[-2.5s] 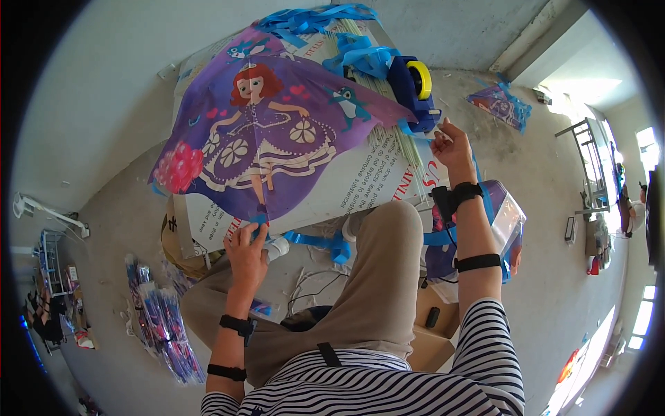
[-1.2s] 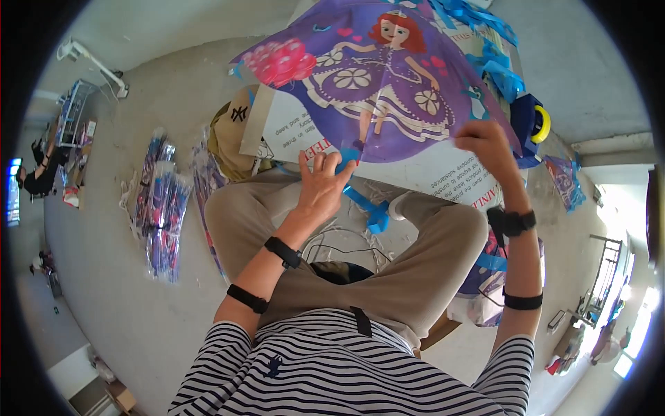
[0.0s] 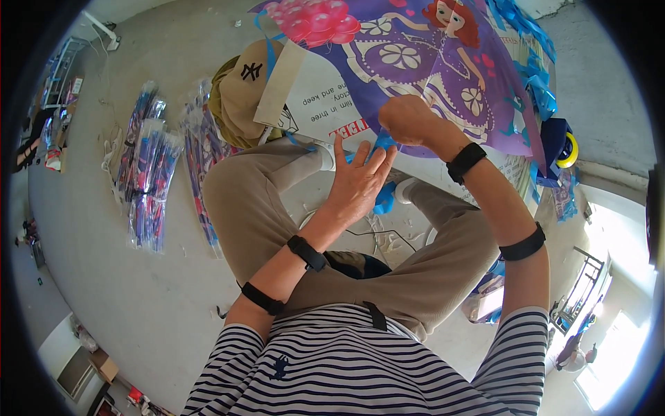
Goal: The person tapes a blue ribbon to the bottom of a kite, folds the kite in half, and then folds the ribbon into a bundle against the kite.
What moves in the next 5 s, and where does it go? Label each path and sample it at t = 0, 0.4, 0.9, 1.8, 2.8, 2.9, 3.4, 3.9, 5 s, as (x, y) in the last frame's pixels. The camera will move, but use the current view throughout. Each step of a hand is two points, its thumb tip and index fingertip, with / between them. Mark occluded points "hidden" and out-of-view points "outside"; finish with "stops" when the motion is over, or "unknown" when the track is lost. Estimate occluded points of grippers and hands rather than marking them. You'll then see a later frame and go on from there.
left hand: (375, 176)/(391, 149) (377, 176)/(389, 155) (370, 177)/(393, 145) (376, 175)/(389, 148) (370, 171)/(389, 149) (372, 171)/(391, 149) (372, 174)/(395, 150) (370, 169)/(384, 140) (505, 264)/(501, 261)
right hand: (397, 127)/(398, 127) (399, 125)/(399, 125) (399, 128)/(399, 127) (399, 127)/(398, 125) (407, 111)/(407, 105) (399, 127)/(400, 119) (401, 125)/(407, 117) (514, 281)/(515, 282) (497, 269)/(504, 268)

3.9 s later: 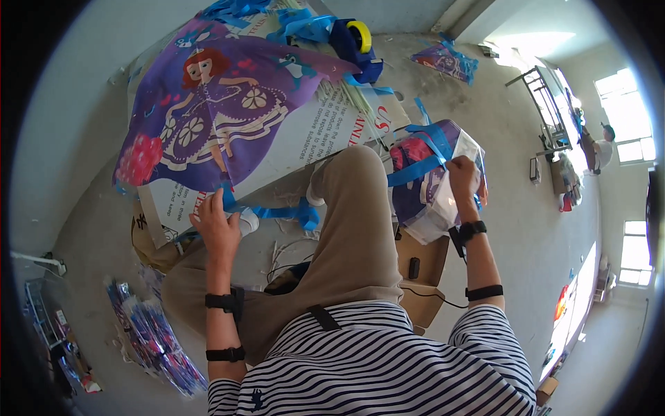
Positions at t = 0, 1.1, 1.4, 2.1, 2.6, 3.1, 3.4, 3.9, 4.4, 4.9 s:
blue ribbon: (424, 166) (410, 166) (410, 166) (186, 215) (227, 263) (280, 208) (257, 216) (258, 201) (247, 176) (247, 176)
left hand: (238, 214)/(224, 190) (407, 162)/(402, 164) (406, 157)/(399, 159) (130, 282)/(129, 276) (201, 250)/(196, 258) (256, 249)/(257, 243) (241, 223)/(246, 222) (239, 198)/(230, 192) (261, 198)/(252, 181) (259, 200)/(251, 182)
right hand: (443, 163)/(446, 162) (411, 173)/(414, 165) (415, 170)/(418, 153) (420, 169)/(429, 145) (231, 254)/(227, 247) (637, 149)/(626, 102) (250, 212)/(250, 214) (263, 205)/(262, 207) (265, 199)/(259, 199) (265, 201)/(258, 201)

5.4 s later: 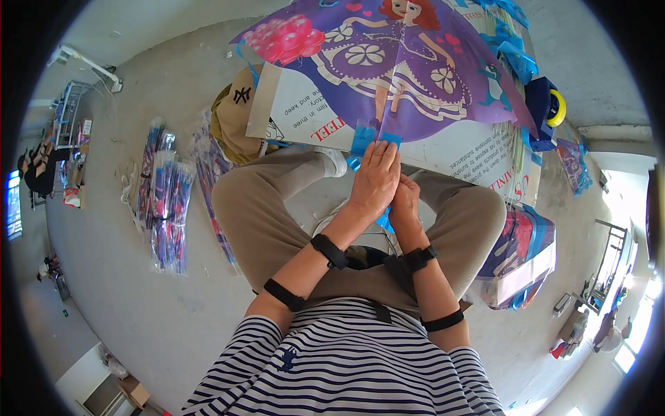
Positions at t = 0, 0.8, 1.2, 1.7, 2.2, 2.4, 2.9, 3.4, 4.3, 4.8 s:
right hand: (387, 176)/(380, 170) (388, 177)/(382, 171) (388, 177)/(381, 172) (389, 178)/(381, 173) (403, 158)/(401, 146) (408, 155)/(399, 143) (411, 158)/(398, 142) (411, 158)/(398, 142) (550, 132)/(546, 131) (549, 143)/(545, 143)

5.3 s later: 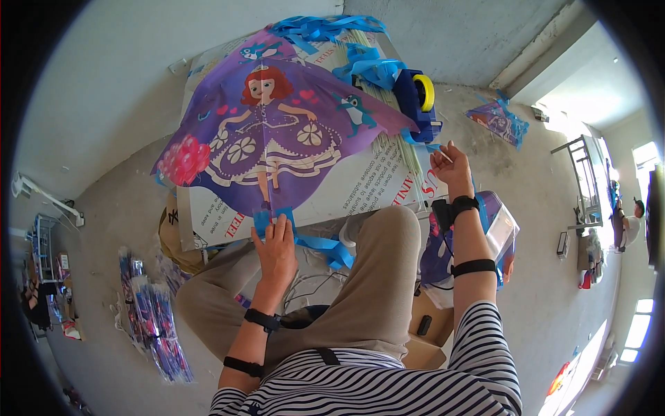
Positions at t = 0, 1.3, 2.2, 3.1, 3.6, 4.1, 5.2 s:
piece of clear tape: (444, 154) (302, 186) (276, 211) (277, 210) (275, 208) (274, 206) (278, 202)
left hand: (285, 244)/(286, 222) (289, 241)/(285, 224) (295, 240)/(290, 221) (297, 244)/(291, 224) (298, 242)/(291, 223) (296, 243)/(290, 222) (298, 237)/(293, 223)
right hand: (448, 141)/(442, 144) (311, 176)/(312, 174) (285, 197)/(286, 199) (287, 197)/(286, 198) (286, 197)/(285, 199) (286, 195)/(285, 192) (286, 195)/(289, 188)

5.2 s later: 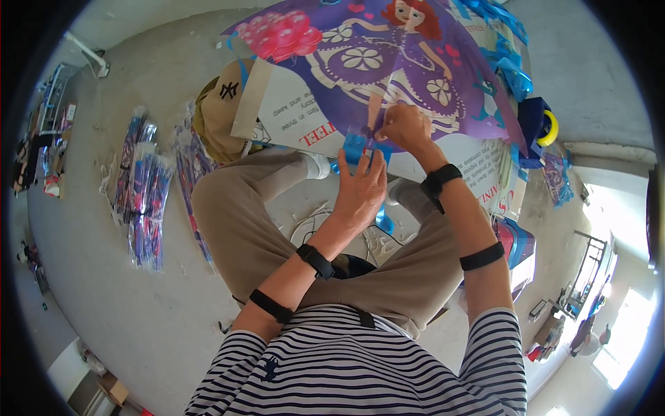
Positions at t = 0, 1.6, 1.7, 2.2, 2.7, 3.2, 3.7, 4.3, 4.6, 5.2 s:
blue ribbon: (382, 153) (366, 150) (366, 151) (368, 151) (366, 150) (364, 149) (370, 152) (378, 154) stops
piece of clear tape: hidden (527, 159) (527, 159) (514, 176) (517, 171) (514, 166) (518, 157) (388, 134) (380, 142) (376, 144)
left hand: (376, 182)/(379, 165) (350, 186)/(366, 161) (350, 185)/(366, 161) (351, 184)/(365, 161) (352, 185)/(365, 161) (349, 185)/(363, 160) (354, 183)/(368, 160) (369, 184)/(374, 166) (367, 187)/(375, 167) (370, 189)/(373, 176)
right hand: (381, 132)/(386, 126) (531, 162)/(528, 162) (531, 163)/(528, 162) (523, 176)/(520, 172) (525, 166)/(523, 168) (518, 165)/(515, 167) (522, 157)/(520, 157) (398, 136)/(399, 135) (395, 136)/(395, 135) (390, 135)/(388, 136)

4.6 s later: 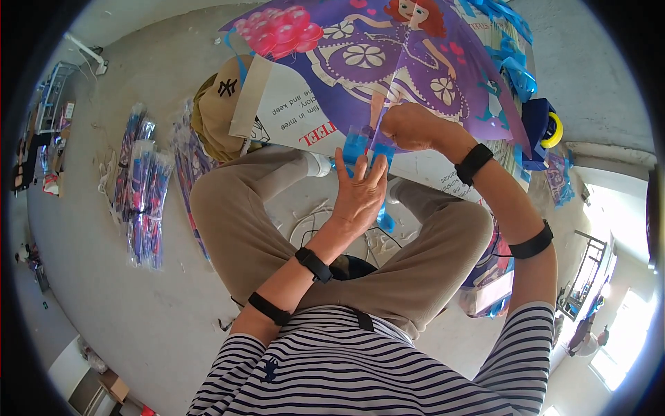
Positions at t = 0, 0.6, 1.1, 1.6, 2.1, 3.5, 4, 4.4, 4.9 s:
right hand: (401, 135)/(401, 135) (396, 134)/(394, 135) (401, 132)/(400, 132) (397, 134)/(395, 134) (396, 133)/(389, 134) (400, 130)/(397, 130) (397, 132)/(392, 134) (397, 134)/(393, 134) (403, 122)/(406, 121)

